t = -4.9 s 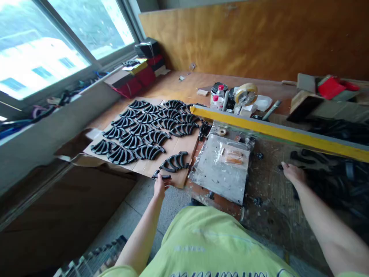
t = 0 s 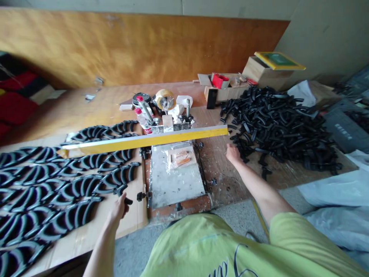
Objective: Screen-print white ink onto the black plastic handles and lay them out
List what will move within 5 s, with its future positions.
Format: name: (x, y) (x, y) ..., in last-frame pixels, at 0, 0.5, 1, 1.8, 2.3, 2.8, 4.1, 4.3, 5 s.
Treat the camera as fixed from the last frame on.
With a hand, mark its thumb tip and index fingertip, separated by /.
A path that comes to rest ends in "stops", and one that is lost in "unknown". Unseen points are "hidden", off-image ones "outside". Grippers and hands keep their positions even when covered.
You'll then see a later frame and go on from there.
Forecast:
screen-printing frame with yellow edge: (153, 139) (153, 139) (166, 175) (173, 175) (172, 175) (177, 130) (172, 134) (173, 174) (175, 173)
small wooden squeegee: (168, 124) (168, 124) (168, 124) (168, 154) (163, 134) (162, 122) (162, 122) (162, 122) (172, 156)
curved black plastic handle: hidden (181, 156) hidden hidden hidden (173, 159) (121, 199) (106, 210) (106, 210)
left hand: (129, 192)/(131, 205) (119, 154)/(128, 158) (125, 171)/(140, 166) (150, 182)/(148, 175) (137, 178)/(142, 170) (142, 155)/(150, 156) (107, 140)/(125, 145) (129, 177)/(141, 171) (150, 185)/(151, 181)
right hand: (226, 151)/(225, 147) (188, 157)/(184, 155) (195, 138)/(198, 142) (176, 155)/(176, 158) (171, 135)/(165, 122) (182, 161)/(180, 157) (181, 158)/(178, 156) (194, 143)/(198, 140) (177, 158)/(177, 159)

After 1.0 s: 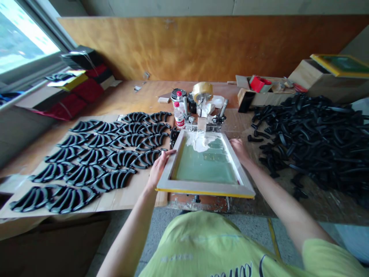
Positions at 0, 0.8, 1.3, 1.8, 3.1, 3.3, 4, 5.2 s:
screen-printing frame with yellow edge: (204, 164) (200, 168) (202, 167) (213, 127) (212, 129) (204, 166) (201, 167) hidden
small wooden squeegee: (201, 128) (200, 147) (200, 127) (202, 116) (202, 116) (202, 116) (202, 150) (202, 124)
curved black plastic handle: hidden hidden hidden (203, 152) (157, 175) (147, 180) stops
left hand: (167, 152)/(175, 152) (179, 169)/(176, 162) (172, 161)/(175, 156) (179, 143)/(183, 145) (161, 123)/(172, 131) (168, 159)/(174, 156) (178, 171)/(178, 168) unknown
right hand: (226, 138)/(227, 142) (205, 150)/(203, 153) (203, 130)/(201, 117) (207, 157)/(206, 153) (208, 154)/(205, 152) (225, 142)/(228, 141) (205, 153)/(205, 154) (233, 127)/(233, 123)

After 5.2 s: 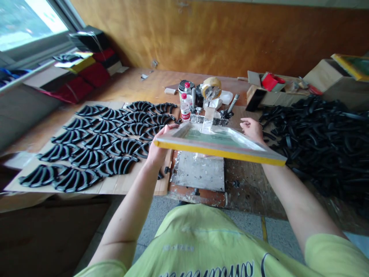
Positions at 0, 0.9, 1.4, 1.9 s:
screen-printing frame with yellow edge: hidden (203, 162) (206, 161) (224, 124)
small wooden squeegee: (209, 119) (205, 145) (206, 123) (210, 111)
right hand: (241, 125)/(240, 121) (207, 149)/(207, 150) (207, 128)/(206, 115) (222, 142)/(222, 139)

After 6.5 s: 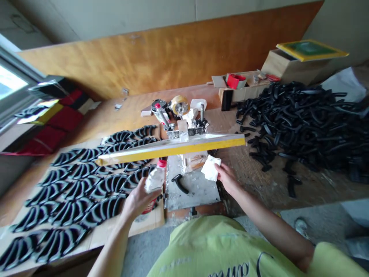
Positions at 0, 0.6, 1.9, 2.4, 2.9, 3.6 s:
clear plastic bottle with red cap: hidden (193, 179) (131, 143) (158, 121) (160, 124) (160, 124)
white wiping cloth: (211, 168) (210, 174) (204, 178) (203, 174) (203, 171) (179, 178)
curved black plastic handle: (179, 184) (179, 184) (179, 184) (179, 184) (179, 184) (173, 191)
right hand: (215, 164)/(212, 163) (212, 169)/(207, 169) (211, 169)/(209, 169) unknown

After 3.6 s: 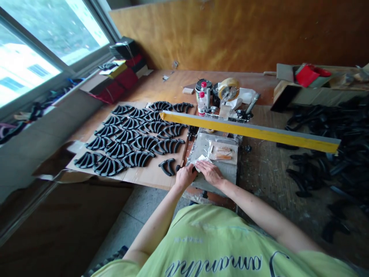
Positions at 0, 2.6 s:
screen-printing frame with yellow edge: (242, 129) (218, 159)
left hand: (194, 171)/(193, 171) (176, 168)/(186, 168)
right hand: (203, 170)/(194, 165) (255, 135)/(253, 135)

